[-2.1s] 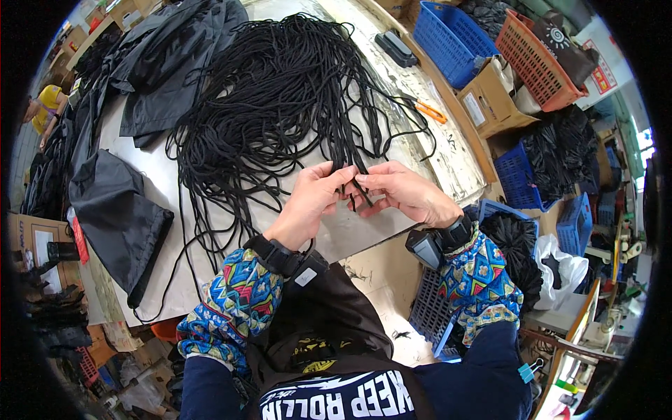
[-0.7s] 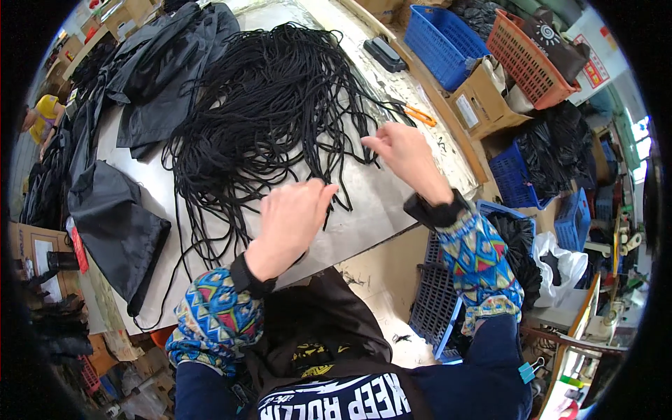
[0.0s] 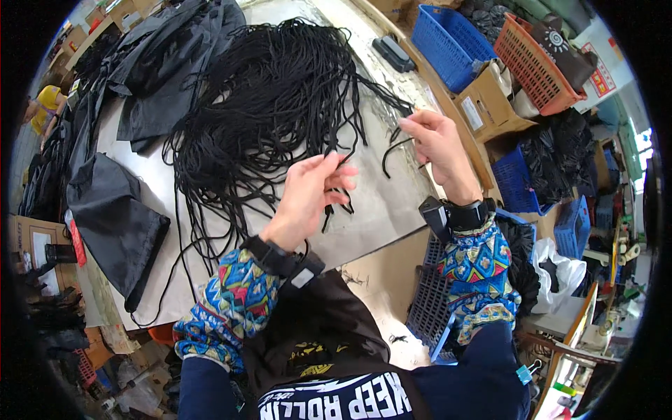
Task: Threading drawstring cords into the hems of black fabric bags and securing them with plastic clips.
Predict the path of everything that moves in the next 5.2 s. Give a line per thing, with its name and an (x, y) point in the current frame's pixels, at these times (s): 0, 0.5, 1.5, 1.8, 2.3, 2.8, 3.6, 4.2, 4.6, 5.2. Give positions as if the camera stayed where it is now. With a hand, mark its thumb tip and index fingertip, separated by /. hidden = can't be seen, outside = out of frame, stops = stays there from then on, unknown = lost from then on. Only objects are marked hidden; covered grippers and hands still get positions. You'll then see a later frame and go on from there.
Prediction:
left hand: (337, 157)/(346, 165) (348, 163)/(358, 172) (349, 163)/(357, 174) (349, 165)/(358, 174) (342, 172)/(352, 180) (321, 174)/(325, 196) (346, 138)/(353, 148) (353, 195)/(354, 174) (393, 241)/(393, 227) (280, 178)/(281, 168)
right hand: (402, 122)/(402, 128) (370, 159)/(370, 171) (368, 163)/(363, 172) (372, 165)/(365, 178) (364, 164)/(361, 179) (399, 135)/(393, 146) (394, 133)/(394, 139) (414, 131)/(414, 139) (389, 142)/(395, 140) (317, 159)/(308, 145)

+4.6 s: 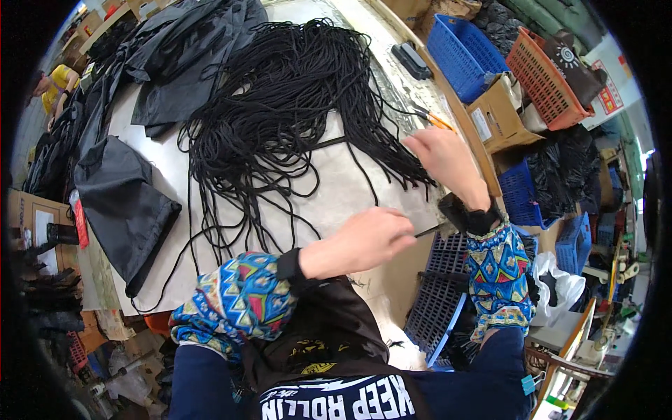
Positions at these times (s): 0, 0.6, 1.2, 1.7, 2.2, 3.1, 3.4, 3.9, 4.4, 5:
pile of black drawstring cords: (289, 97) (292, 95) (277, 105) (274, 111) (300, 103) (281, 104) (278, 106) (280, 102) (286, 107) (288, 104)
left hand: (406, 238)/(407, 225) (300, 169)/(302, 159) (274, 234)/(276, 225) (290, 260)/(295, 236) (271, 222)/(285, 193) (210, 191)/(214, 190) (198, 212)/(203, 208) (205, 216)/(209, 212) (235, 140)/(244, 142) (271, 157)/(279, 155)
right hand: (408, 143)/(413, 142) (338, 154)/(330, 140) (318, 200)/(310, 188) (316, 180)/(303, 162) (365, 117)/(365, 111) (262, 187)/(268, 195) (256, 169)/(261, 184) (252, 168)/(249, 161) (287, 126)/(279, 117) (301, 141)/(298, 151)

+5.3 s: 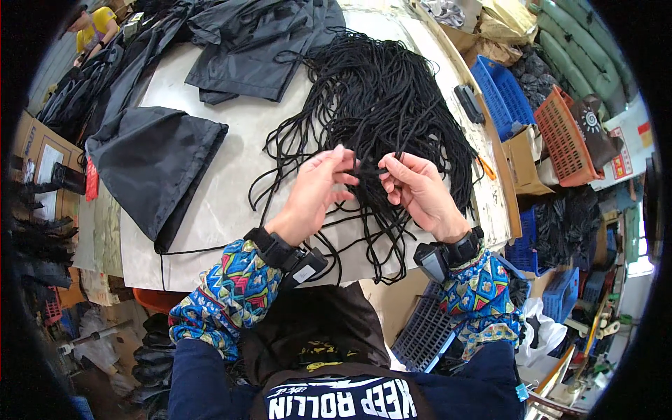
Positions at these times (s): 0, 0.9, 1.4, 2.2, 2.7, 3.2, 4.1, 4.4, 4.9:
left hand: (348, 153)/(355, 157) (364, 162)/(368, 163) (374, 185)/(376, 184) (316, 144)/(315, 145) (309, 148)/(308, 139) (343, 167)/(350, 170) (343, 178)/(353, 182) (360, 192)/(362, 196) (347, 184)/(347, 183)
right hand: (392, 158)/(381, 165) (387, 160)/(375, 163) (380, 170)/(370, 184) (400, 158)/(386, 159) (336, 144)/(338, 157) (357, 146)/(353, 159) (368, 168)/(371, 187) (364, 173)/(376, 187) (368, 178)/(380, 191)

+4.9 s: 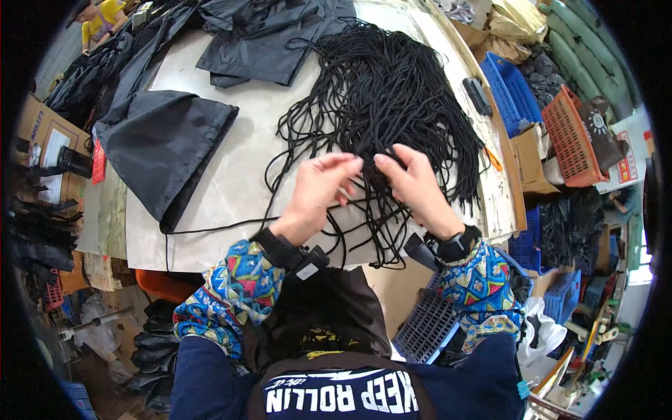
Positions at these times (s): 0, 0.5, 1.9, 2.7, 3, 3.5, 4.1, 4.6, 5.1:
pile of black drawstring cords: (388, 105) (394, 115) (406, 104) (396, 101) (396, 97) (394, 98) (395, 98) (399, 93) (401, 99)
left hand: (359, 163)/(358, 163) (300, 127)/(307, 132) (329, 162)/(332, 150) (358, 250)/(363, 245) (292, 108)/(282, 98) (324, 114)/(323, 104) (369, 148)/(392, 134) (338, 87)/(357, 71) (370, 87)/(365, 91)
right hand: (378, 158)/(391, 173) (450, 131)/(451, 133) (396, 166)/(391, 155) (424, 135)/(419, 136) (395, 146)/(399, 120) (426, 129)/(427, 119) (432, 126)/(434, 116) (415, 148)/(419, 124) (451, 121)/(450, 118)

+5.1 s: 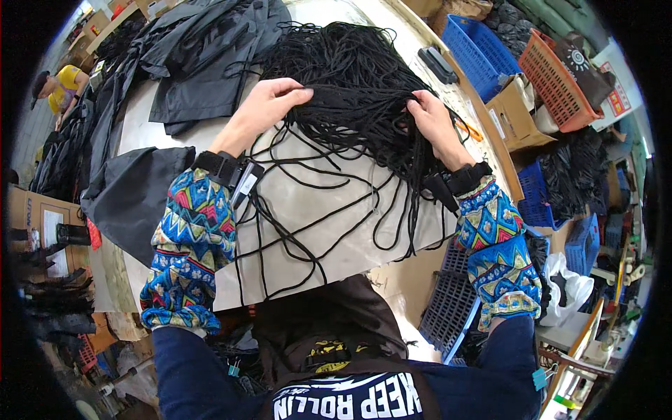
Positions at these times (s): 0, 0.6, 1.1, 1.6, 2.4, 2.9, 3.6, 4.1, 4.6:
pile of black drawstring cords: (346, 94) (348, 100) (341, 101) (348, 102) (347, 102) (341, 104) stops
single black drawstring cord: hidden hidden hidden hidden hidden hidden hidden (294, 179) (527, 264)
left hand: (307, 94)/(305, 99) (317, 125)/(329, 117) (317, 162)/(329, 161) (397, 191)/(401, 180) (370, 193)/(376, 183) (318, 167)/(314, 149) (323, 184)/(311, 182) (290, 192)/(284, 195) (304, 327)/(291, 313)
right hand: (409, 100)/(409, 97) (438, 179)/(440, 156) (419, 177)/(419, 165) (422, 187)/(420, 178) (384, 174)/(392, 170) (385, 191)/(393, 188) (388, 181)/(383, 163) (321, 193)/(306, 185) unknown

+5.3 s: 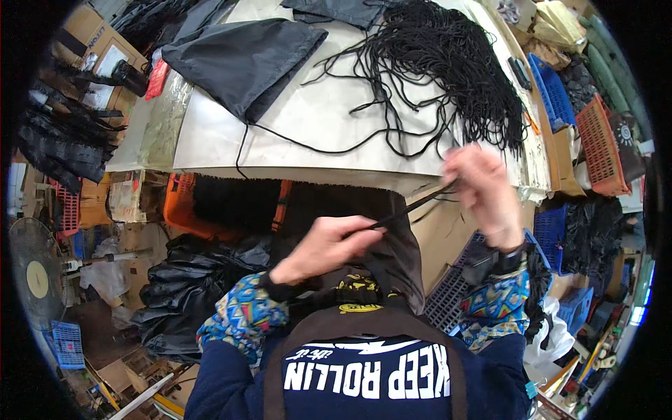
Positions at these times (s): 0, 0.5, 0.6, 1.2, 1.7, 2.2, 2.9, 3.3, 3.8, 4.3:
single black drawstring cord: (412, 207) (365, 151) (365, 138) (370, 161) outside (406, 48) (368, 156) (391, 132) (406, 189) (399, 198)
small silver cord clip: hidden hidden hidden hidden hidden hidden (404, 187) (398, 183) (393, 179) (385, 188)
left hand: (370, 236)/(376, 227) (177, 235)/(181, 237) (163, 233)/(167, 237) (101, 168)/(106, 154) outside (143, 124)/(145, 122) (295, 135)/(316, 119) (352, 150)/(364, 145) (381, 182)/(390, 182) (375, 188)/(384, 173)
right hand: (459, 159)/(448, 162) (571, 79)/(560, 74) (571, 71)/(561, 67) (585, 31)/(577, 27) outside (573, 73)/(568, 75) (427, 195)/(418, 194) unknown

